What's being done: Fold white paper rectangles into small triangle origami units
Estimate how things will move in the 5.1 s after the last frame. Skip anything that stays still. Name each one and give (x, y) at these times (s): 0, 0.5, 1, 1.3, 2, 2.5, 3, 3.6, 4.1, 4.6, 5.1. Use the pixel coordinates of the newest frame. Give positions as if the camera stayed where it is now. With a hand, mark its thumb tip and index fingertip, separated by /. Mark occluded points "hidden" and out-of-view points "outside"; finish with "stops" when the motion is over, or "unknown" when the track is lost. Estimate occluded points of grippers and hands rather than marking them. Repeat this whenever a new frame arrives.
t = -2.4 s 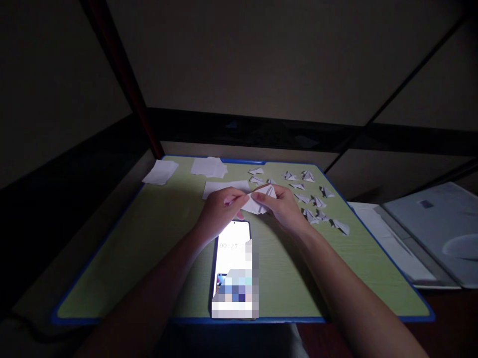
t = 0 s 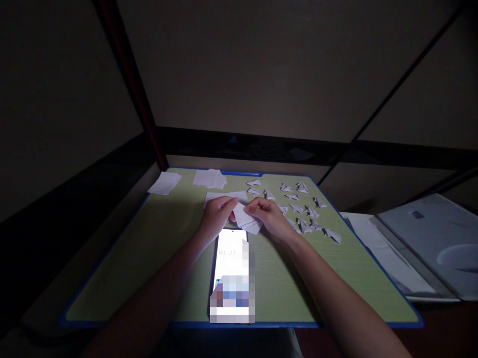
partly folded white paper: (246, 218) (243, 216) (245, 216) (245, 219) (245, 222) (242, 227) (240, 229) (246, 212) (245, 214) (245, 214) (248, 217)
left hand: (239, 202)/(238, 211) (237, 198)/(236, 209) (240, 205)/(234, 213) (240, 206)/(233, 215) (241, 203)/(238, 207) (241, 207)/(240, 211) (240, 205)/(240, 209) (246, 209)/(244, 213) stops
right hand: (244, 209)/(249, 213) (244, 208)/(246, 211) (244, 207)/(246, 209) (243, 209)/(246, 211) (243, 210)/(248, 213) (241, 211)/(247, 215) (242, 215)/(248, 221) (253, 199)/(255, 206) (253, 198)/(256, 207) (255, 196)/(256, 199) (257, 196)/(259, 200)

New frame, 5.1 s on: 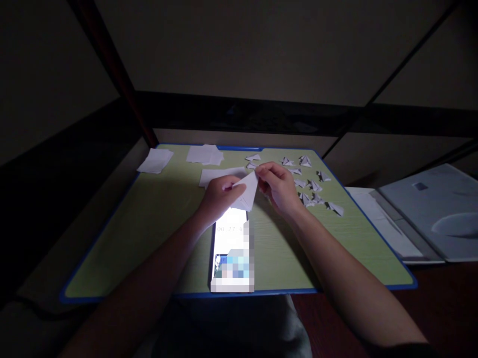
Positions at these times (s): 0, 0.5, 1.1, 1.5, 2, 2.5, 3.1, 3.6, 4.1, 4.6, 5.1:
partly folded white paper: (246, 192) (244, 189) (244, 184) (241, 184) (240, 181) (239, 181) (237, 182) (235, 179) (236, 180) stops
left hand: (245, 187)/(242, 194) (245, 184)/(243, 185) (241, 178)/(240, 181) (239, 177)/(238, 178) (237, 176)/(235, 175) (236, 175)/(234, 173) (232, 171)/(233, 173) (235, 173)/(233, 180) (234, 174)/(232, 181) (233, 176)/(230, 182) (230, 176)/(227, 181)
right hand: (256, 169)/(258, 174) (257, 170)/(257, 174) (259, 168)/(260, 172) (257, 168)/(258, 174) (256, 168)/(255, 173) (249, 173)/(250, 181) (247, 174)/(250, 182) (248, 170)/(247, 182) (249, 170)/(247, 186) (247, 172)/(245, 188) (247, 171)/(243, 188)

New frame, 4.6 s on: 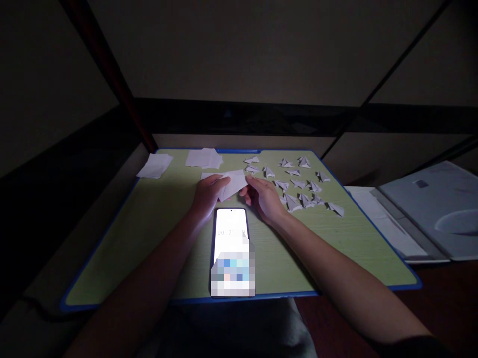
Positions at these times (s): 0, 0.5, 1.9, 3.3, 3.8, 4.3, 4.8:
partly folded white paper: (233, 183) (232, 184) (229, 182) (231, 173) (236, 174) stops
right hand: (245, 174)/(244, 190) (246, 174)/(243, 191) (254, 180)/(244, 177) (238, 185)/(246, 170) (243, 185)/(247, 169) (245, 180)/(246, 174) (249, 176)/(249, 179)

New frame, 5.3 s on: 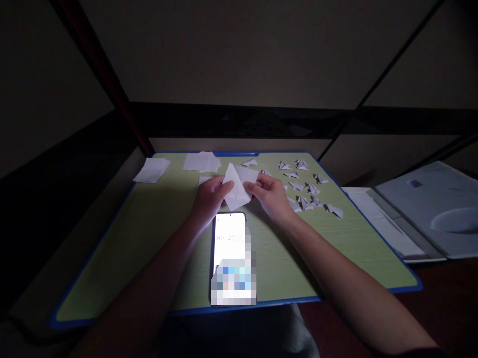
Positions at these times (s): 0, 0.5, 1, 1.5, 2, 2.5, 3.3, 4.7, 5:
partly folded white paper: (238, 186) (242, 189) (242, 193) (243, 194) (242, 197) (242, 194) (243, 198) (246, 190) (245, 189)
left hand: (235, 185)/(234, 189) (236, 190)/(237, 190) (229, 173)/(240, 188) (236, 179)/(243, 188) (239, 180)/(244, 193) (242, 188)/(243, 193) (241, 192)/(243, 197) (243, 194)/(242, 177) (240, 195)/(244, 178)
right hand: (245, 185)/(249, 190) (246, 184)/(249, 182) (247, 188)/(251, 183) (247, 187)/(251, 183) (245, 188)/(248, 185) (251, 176)/(253, 186) (248, 176)/(251, 191) (246, 182)/(250, 187) (248, 182)/(251, 185)

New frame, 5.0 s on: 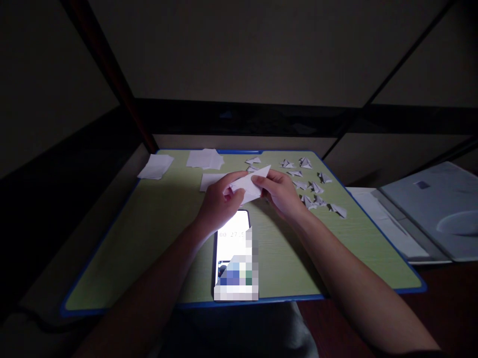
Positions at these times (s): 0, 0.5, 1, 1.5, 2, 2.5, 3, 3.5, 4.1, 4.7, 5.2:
left hand: (244, 191)/(248, 174) (243, 189)/(248, 173) (242, 189)/(247, 174) (242, 189)/(247, 174) (248, 191)/(248, 174) (248, 190)/(248, 174) (248, 189)/(248, 174) (248, 189)/(247, 173) (246, 187)/(246, 172) (244, 185)/(243, 173) (236, 184)/(241, 174)

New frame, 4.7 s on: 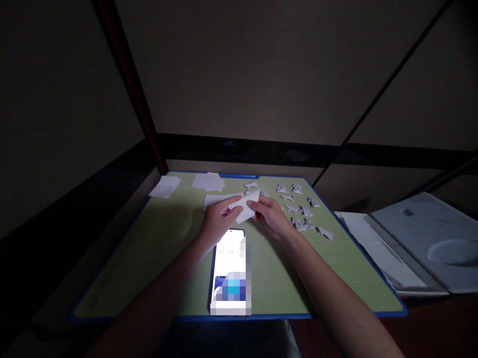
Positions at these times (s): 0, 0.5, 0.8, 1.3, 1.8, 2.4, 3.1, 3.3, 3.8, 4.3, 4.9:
partly folded white paper: (245, 207) (244, 207) (243, 205) (245, 204) (245, 204) (247, 208) (247, 213) (248, 214) (246, 217) stops
left hand: (242, 208)/(241, 196) (235, 207)/(240, 198) (236, 206)/(238, 196) (238, 207)/(240, 196) (239, 208)/(240, 197) (238, 205)/(240, 208) (242, 211)/(242, 213) stops

